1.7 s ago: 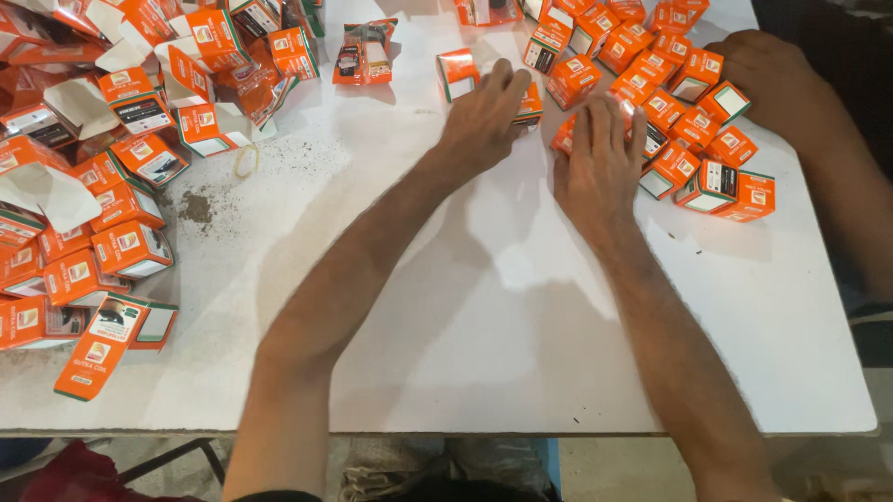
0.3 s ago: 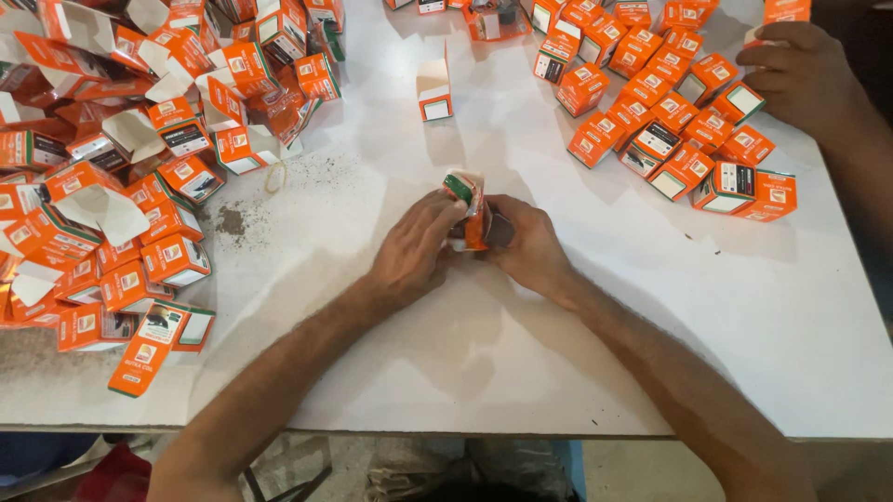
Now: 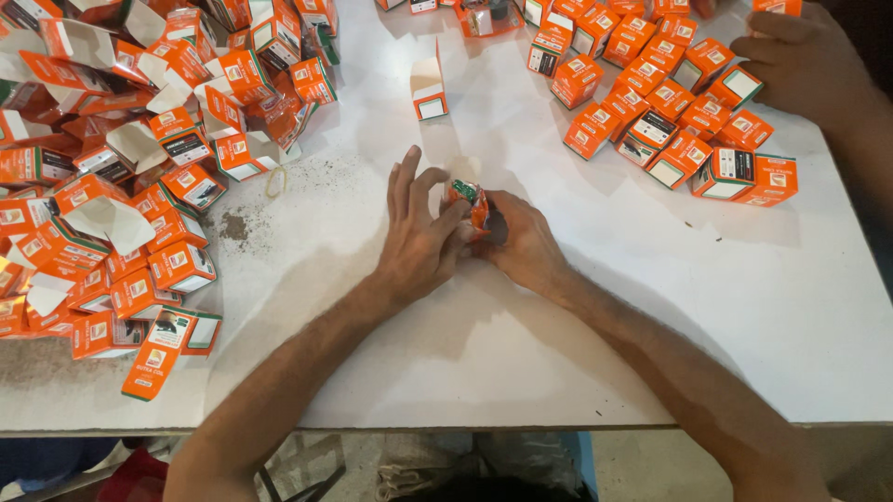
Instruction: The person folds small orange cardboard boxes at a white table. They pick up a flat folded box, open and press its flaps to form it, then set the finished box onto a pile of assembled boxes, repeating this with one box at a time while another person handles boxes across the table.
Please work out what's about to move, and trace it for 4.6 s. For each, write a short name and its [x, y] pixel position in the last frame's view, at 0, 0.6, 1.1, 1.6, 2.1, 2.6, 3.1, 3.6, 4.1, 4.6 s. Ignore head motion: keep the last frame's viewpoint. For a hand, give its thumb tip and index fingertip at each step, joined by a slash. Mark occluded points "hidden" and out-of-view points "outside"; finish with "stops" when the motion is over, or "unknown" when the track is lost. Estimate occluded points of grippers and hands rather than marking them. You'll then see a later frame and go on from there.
small orange carton: [477, 223] [469, 218] [461, 221] [457, 224] [461, 224] [463, 221] [527, 82] stops
small orange carton: [428, 92] [428, 92] [428, 92] [428, 92] [428, 92] [428, 92] [452, 96] [495, 155] [479, 189] [464, 211]
orange and green plastic packet: [487, 17] [487, 17] [487, 17] [487, 17] [487, 17] [487, 17] [487, 17] [495, 2] [421, 134] [450, 205]
left hand: [463, 229]/[468, 206] [465, 221]/[469, 202] [463, 209]/[444, 186] [445, 208]/[453, 209] [461, 243]/[465, 222] [464, 251]/[473, 226] [468, 131]/[455, 109] [510, 36]/outside [429, 151]/[430, 122] [473, 225]/[473, 205]
right hand: [469, 251]/[473, 196] [467, 249]/[474, 198] [477, 244]/[489, 184] [473, 248]/[468, 214] [472, 244]/[483, 204] [484, 244]/[465, 223] [491, 209]/[525, 136] [494, 213]/[515, 167] [478, 230]/[483, 193] [476, 239]/[478, 208]

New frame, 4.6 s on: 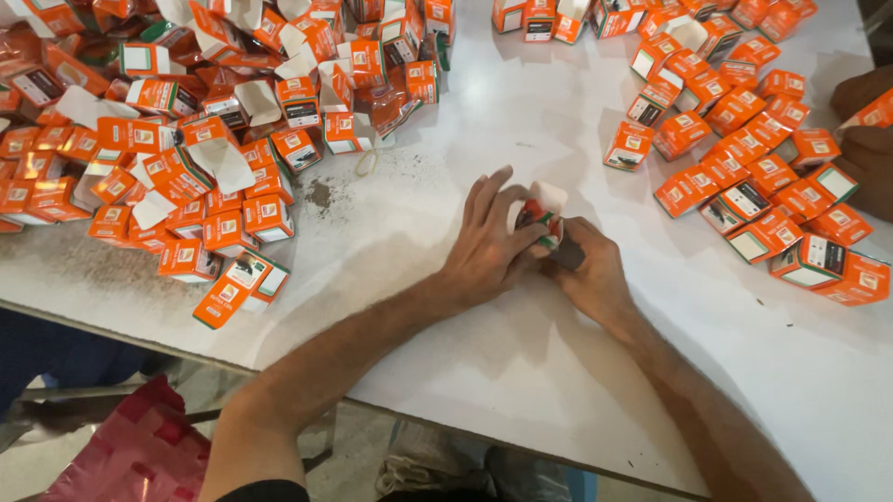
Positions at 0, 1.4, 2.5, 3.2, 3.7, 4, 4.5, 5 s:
small orange carton: [550, 234] [537, 237] [543, 245] [633, 157] stops
small orange carton: [347, 131] [347, 131] [347, 131] [347, 131] [347, 131] [378, 153] [638, 207] [606, 199]
left hand: [539, 250]/[545, 231] [519, 250]/[541, 223] [533, 268]/[546, 246] [287, 23]/outside [447, 44]/[439, 49] [367, 171]/[372, 121] [566, 232]/[570, 192] [535, 153]/[571, 118]
right hand: [537, 264]/[546, 235] [537, 257]/[558, 225] [546, 255]/[549, 223] [555, 239]/[598, 178] [565, 237]/[610, 175] [555, 228]/[602, 178] [591, 224]/[637, 192] [577, 224]/[602, 198]

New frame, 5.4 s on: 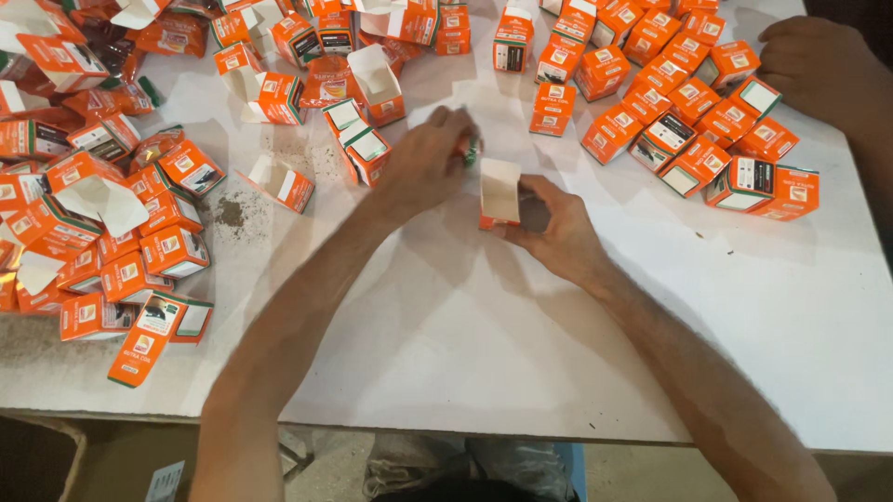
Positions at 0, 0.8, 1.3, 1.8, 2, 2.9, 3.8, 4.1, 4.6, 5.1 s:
small orange carton: [502, 199] [480, 217] [470, 216] [469, 215] [469, 221] [477, 231] hidden hidden hidden hidden
orange and green plastic packet: [463, 146] [474, 217] [471, 204] [473, 206] hidden hidden hidden hidden hidden hidden
small orange carton: [282, 183] [282, 183] [282, 183] [282, 183] [282, 183] [282, 183] [465, 228] [459, 227] [458, 232] [464, 242]
orange and green plastic packet: [328, 81] [328, 81] [328, 81] [328, 81] [328, 81] [328, 81] [328, 81] [328, 81] [275, 80] [448, 234]
left hand: [457, 158]/[472, 131] [479, 222]/[478, 202] [474, 194]/[464, 190] [459, 190]/[470, 202] [467, 199]/[461, 193] [471, 250]/[474, 237] [366, 127]/[377, 98] [352, 85]/[354, 44] [293, 87]/[251, 33] [433, 237]/[448, 231]
right hand: [495, 232]/[507, 183] [478, 252]/[484, 198] [488, 254]/[493, 181] [487, 245]/[484, 197] [490, 245]/[478, 215] [486, 241]/[489, 210] [465, 251]/[459, 206] [460, 258]/[464, 192] [457, 263]/[463, 218] [454, 261]/[468, 218]

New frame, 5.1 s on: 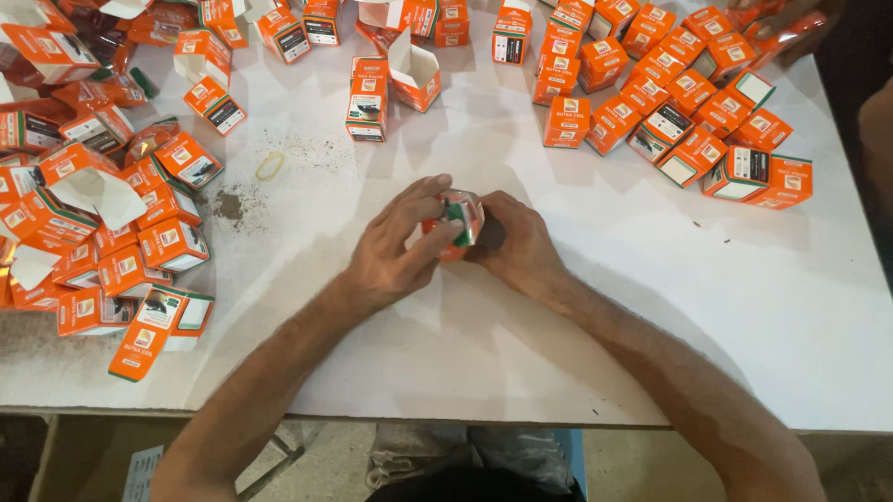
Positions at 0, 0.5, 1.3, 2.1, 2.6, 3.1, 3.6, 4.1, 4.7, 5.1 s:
small orange carton: [463, 234] [467, 230] [468, 228] [460, 217] [455, 219] [462, 225] [464, 224] [543, 120] stops
small orange carton: [367, 114] [367, 114] [367, 114] [367, 114] [367, 114] [367, 114] [367, 114] [367, 114] [490, 190] [484, 233]
small orange carton: [370, 75] [370, 75] [370, 75] [370, 75] [370, 75] [370, 75] [370, 75] [370, 75] [303, 80] [248, 71]
left hand: [432, 229]/[449, 223] [455, 243]/[457, 208] [461, 230]/[468, 207] [467, 208]/[446, 198] [439, 203]/[456, 213] [452, 231]/[470, 208] [461, 251]/[457, 235] [408, 136]/[363, 87] [337, 103]/[331, 78] [419, 57]/[415, 5]
right hand: [453, 254]/[467, 211] [469, 243]/[472, 210] [467, 248]/[474, 209] [465, 254]/[472, 194] [477, 249]/[468, 200] [475, 248]/[482, 211] [475, 248]/[483, 205] [499, 201]/[518, 134] [468, 219]/[508, 163] [465, 246]/[500, 196]

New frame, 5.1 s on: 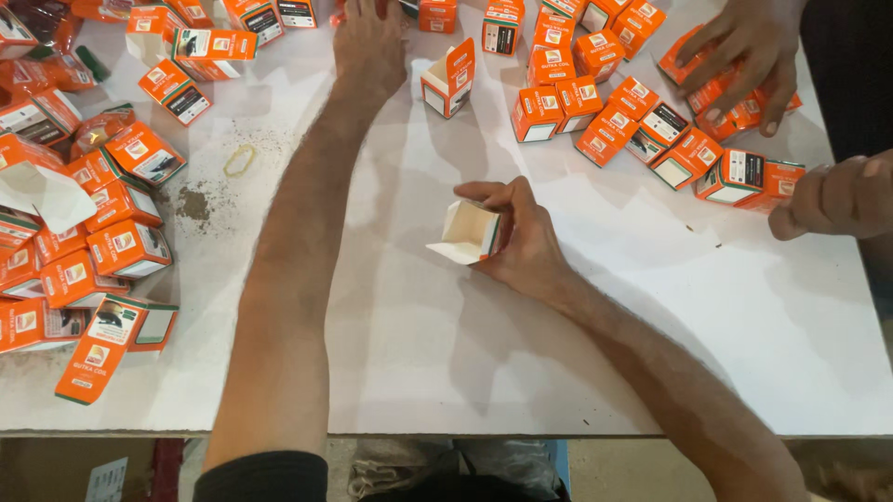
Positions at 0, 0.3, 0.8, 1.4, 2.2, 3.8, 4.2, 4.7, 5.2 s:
small orange carton: [472, 233] [455, 195] [474, 221] [474, 213] [457, 210] [479, 170] [559, 113] stops
small orange carton: [446, 84] [446, 84] [446, 84] [446, 84] [446, 84] [446, 84] [492, 132] [471, 186] [469, 184]
orange and green plastic packet: [363, 14] [372, 117] [444, 231] [474, 214] [456, 208] hidden hidden hidden hidden
left hand: [402, 41]/outside [370, 138]/[365, 87] [440, 252]/[456, 243] [471, 218]/[477, 205] [435, 186]/[449, 207] [441, 191]/[441, 152] [493, 147]/[491, 121] outside outside
right hand: [451, 246]/[488, 193] [458, 227]/[483, 160] [450, 250]/[488, 196] [466, 242]/[479, 191] [469, 243]/[468, 208] [488, 197]/[488, 135] [473, 204]/[520, 121] [475, 227]/[481, 167] [470, 221]/[477, 164]

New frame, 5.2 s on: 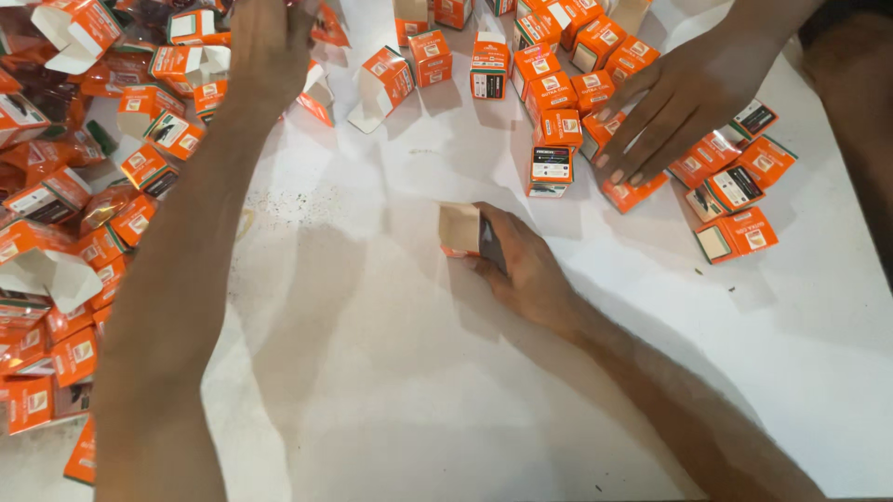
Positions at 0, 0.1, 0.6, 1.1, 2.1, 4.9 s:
small orange carton: [466, 231] [464, 235] [458, 243] [458, 251] [458, 259] hidden
orange and green plastic packet: [315, 25] [318, 56] [455, 239] [458, 243] hidden hidden
left hand: [318, 2]/outside [310, 38]/[286, 44] [442, 289]/[465, 272] [456, 244]/[455, 223] [449, 274]/[456, 239] [324, 66]/outside
right hand: [471, 262]/[474, 206] [464, 260]/[470, 207] [470, 277]/[463, 225] [474, 278]/[468, 220] [472, 270]/[488, 238] [539, 283]/[549, 233]

